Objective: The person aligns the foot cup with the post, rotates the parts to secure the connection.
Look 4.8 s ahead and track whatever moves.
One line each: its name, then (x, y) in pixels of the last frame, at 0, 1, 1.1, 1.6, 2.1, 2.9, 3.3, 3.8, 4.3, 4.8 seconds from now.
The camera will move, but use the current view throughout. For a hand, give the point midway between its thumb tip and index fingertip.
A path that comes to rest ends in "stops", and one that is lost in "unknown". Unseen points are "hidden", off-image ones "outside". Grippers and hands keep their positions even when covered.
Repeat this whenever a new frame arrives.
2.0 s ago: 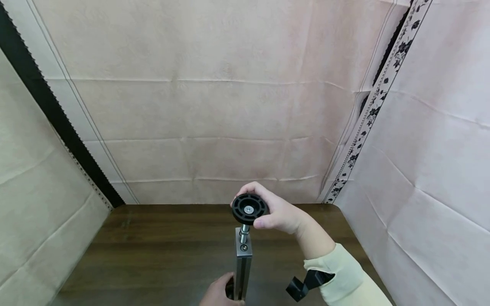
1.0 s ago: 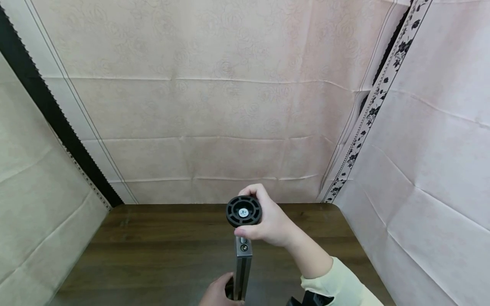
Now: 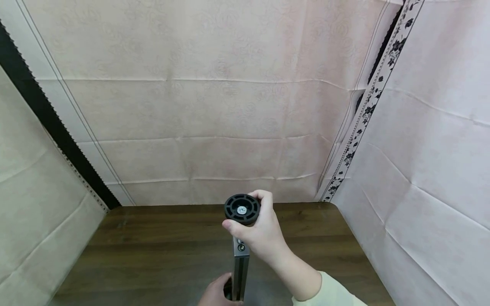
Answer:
right hand: (236, 210) (241, 204) (241, 204) (240, 206) (236, 209) (237, 212) (234, 214) (232, 210) (233, 209) (240, 199)

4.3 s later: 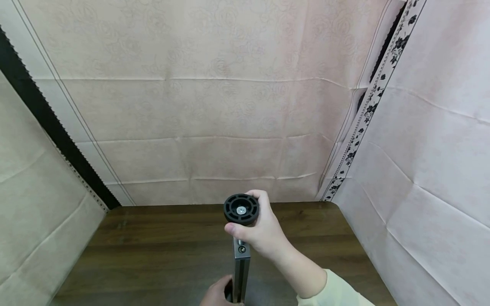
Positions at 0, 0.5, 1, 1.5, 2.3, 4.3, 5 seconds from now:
right hand: (234, 211) (240, 201) (236, 207) (235, 210) (237, 214) (241, 205) (240, 204)

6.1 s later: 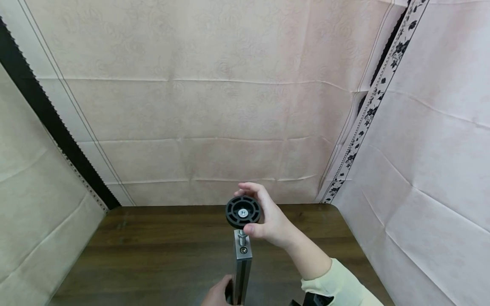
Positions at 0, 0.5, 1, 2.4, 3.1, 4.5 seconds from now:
right hand: (240, 205) (236, 211) (236, 212) (240, 208) (239, 214) (239, 217)

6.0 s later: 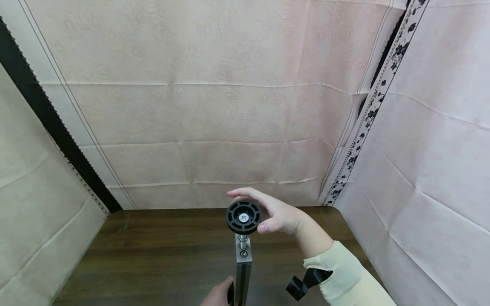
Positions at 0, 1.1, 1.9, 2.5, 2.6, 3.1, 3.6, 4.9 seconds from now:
right hand: (240, 210) (243, 219) (242, 221) (242, 220) (242, 218) (243, 209) (238, 215) (238, 220)

